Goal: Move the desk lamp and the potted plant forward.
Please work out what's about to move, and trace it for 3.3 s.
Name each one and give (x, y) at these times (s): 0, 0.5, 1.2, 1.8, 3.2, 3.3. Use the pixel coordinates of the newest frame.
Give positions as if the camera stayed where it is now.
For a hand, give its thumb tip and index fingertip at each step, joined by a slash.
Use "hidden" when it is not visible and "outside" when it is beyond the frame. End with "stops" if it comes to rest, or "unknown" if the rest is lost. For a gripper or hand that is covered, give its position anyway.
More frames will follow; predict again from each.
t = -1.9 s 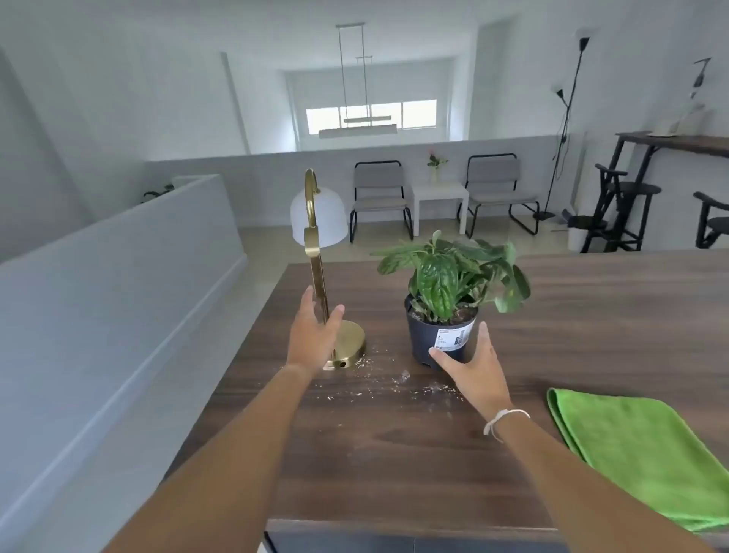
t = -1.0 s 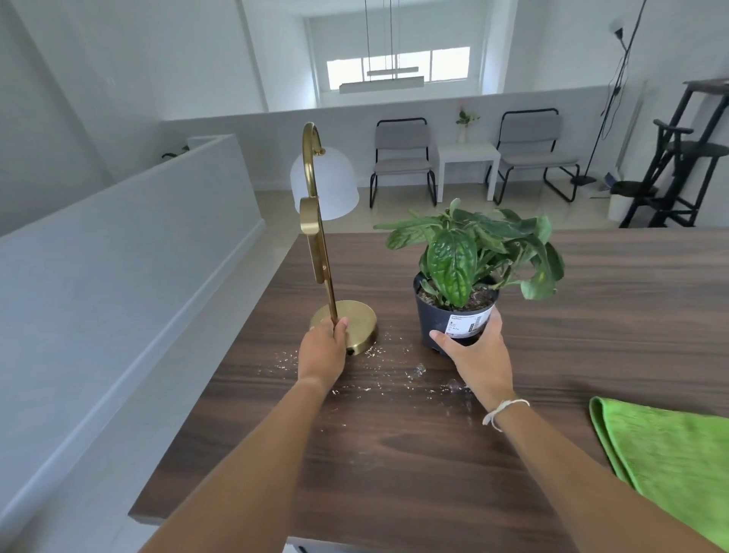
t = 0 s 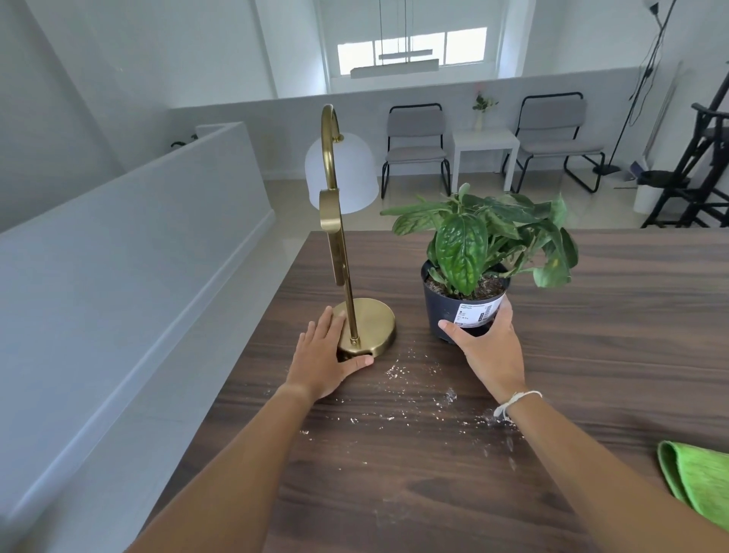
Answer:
brass desk lamp with white shade: (339, 242) (343, 232) (344, 203) (341, 191) stops
leafy plant in dark pot: (468, 271) (459, 263) (433, 234) (421, 220) (420, 213) (420, 213)
left hand: (371, 356)/(341, 308) (366, 344)/(343, 299) (363, 303)/(341, 274) (359, 285)/(337, 262) (350, 311)/(325, 289) (343, 320)/(321, 299)
right hand: (441, 321)/(496, 291) (434, 308)/(487, 279) (412, 273)/(461, 248) (403, 257)/(450, 237) (427, 289)/(467, 269) (438, 300)/(470, 276)

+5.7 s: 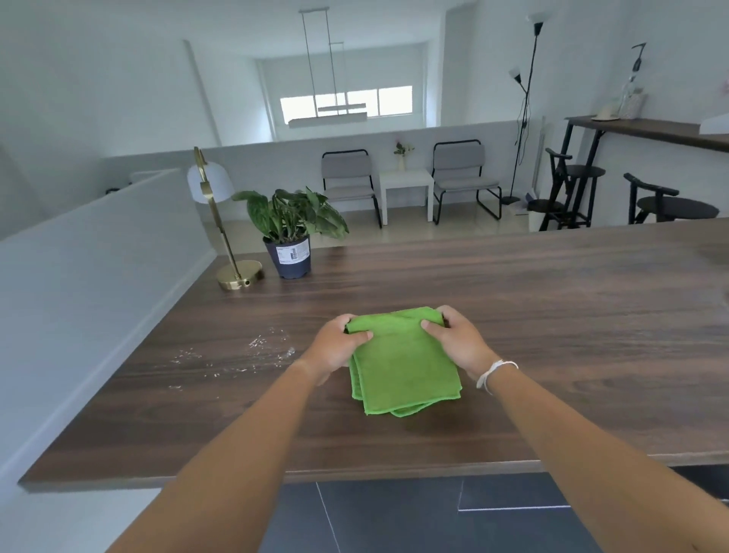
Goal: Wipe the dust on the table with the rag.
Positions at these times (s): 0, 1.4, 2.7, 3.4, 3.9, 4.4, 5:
green cloth rag: (402, 360) (273, 337) (241, 368) (238, 421) (232, 391) (245, 356) (211, 359)
left hand: (371, 335)/(369, 327) (157, 347)/(163, 332) (108, 399)/(123, 378) (108, 408)/(117, 386) (102, 415)/(115, 389) (111, 411)/(123, 383) (106, 405)/(121, 382)
right hand: (422, 322)/(425, 327) (253, 336)/(280, 312) (228, 364)/(232, 344) (219, 414)/(231, 383) (225, 379)/(243, 354) (240, 349)/(247, 329) (208, 362)/(206, 344)

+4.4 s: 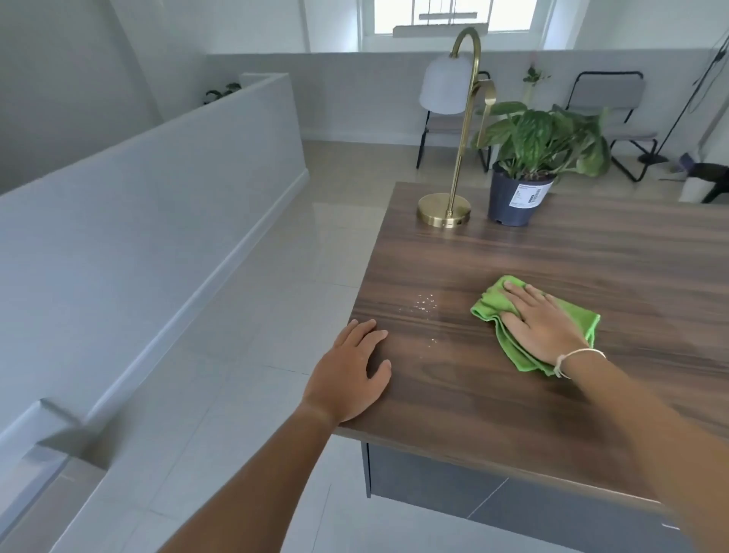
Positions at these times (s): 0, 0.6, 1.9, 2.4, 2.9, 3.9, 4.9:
green cloth rag: (535, 325) (522, 328) (645, 380) outside (712, 354) (557, 299) (505, 312)
left hand: (388, 358)/(386, 325) (384, 350)/(386, 325) (441, 358)/(437, 336) (516, 338)/(508, 315) (518, 336)/(511, 315) (520, 332)/(510, 307) (377, 351)/(371, 325)
right hand: (502, 310)/(498, 285) (494, 325)/(468, 297) (605, 355)/(609, 326) (719, 374)/(721, 345) (673, 340)/(644, 310) (526, 294)/(511, 272) (470, 305)/(458, 283)

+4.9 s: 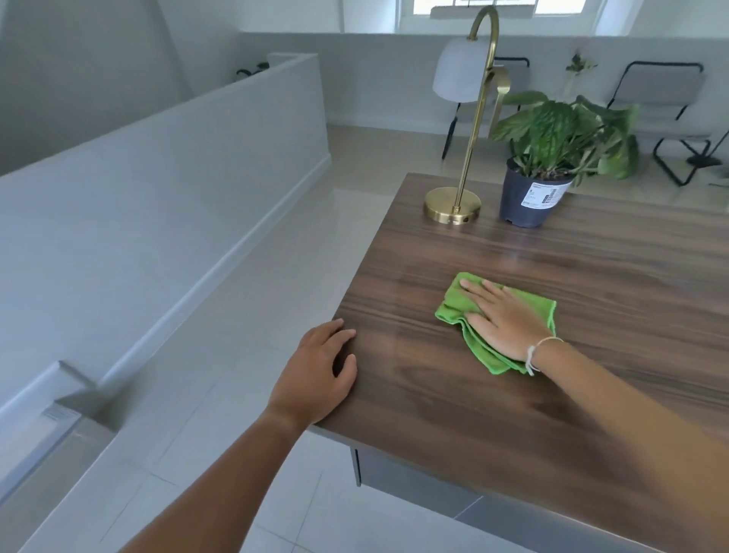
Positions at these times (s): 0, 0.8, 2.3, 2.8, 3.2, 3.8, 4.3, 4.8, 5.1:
green cloth rag: (499, 320) (450, 349) (365, 314) (351, 387) (401, 393) (397, 393) (451, 396) outside outside
left hand: (353, 352)/(352, 323) (344, 354)/(348, 330) (423, 306)/(403, 272) (420, 398)/(398, 338) (479, 400)/(451, 344) (354, 347)/(356, 327) (383, 352)/(379, 326) (493, 371)/(484, 334) (499, 372)/(487, 334)
right hand: (461, 311)/(452, 285) (408, 340)/(404, 305) (555, 341)/(554, 312) (555, 341)/(555, 314) (555, 341)/(554, 313) (426, 354)/(434, 322) (420, 390)/(439, 347) outside outside

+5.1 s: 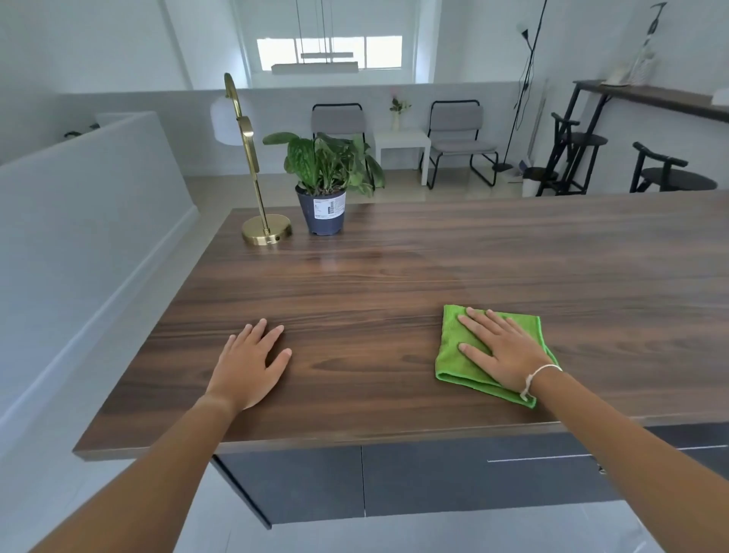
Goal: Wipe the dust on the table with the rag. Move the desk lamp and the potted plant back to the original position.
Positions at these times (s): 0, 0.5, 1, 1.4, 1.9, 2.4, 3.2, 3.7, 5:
brass desk lamp with white shade: (251, 161) (251, 161) (251, 161) (251, 161) (255, 161) (251, 159) (250, 168) (247, 183) (251, 189)
leafy plant in dark pot: (322, 186) (322, 186) (322, 186) (322, 186) (322, 184) (325, 188) (351, 201) (379, 215) (390, 225)
left hand: (287, 347)/(281, 321) (283, 319)/(274, 293) (247, 244)/(243, 231) (243, 200)/(245, 190) (265, 208)/(271, 205) (259, 204)/(274, 209) (261, 217)/(272, 233) (258, 232)/(269, 252) (260, 253)/(277, 254)
right hand: (459, 345)/(458, 312) (406, 289)/(407, 267) (333, 234)/(347, 217) (313, 225)/(336, 201) (313, 221)/(347, 198) (309, 218)/(345, 195) (330, 233)/(368, 212) (355, 251)/(399, 229) (367, 269)/(419, 244)

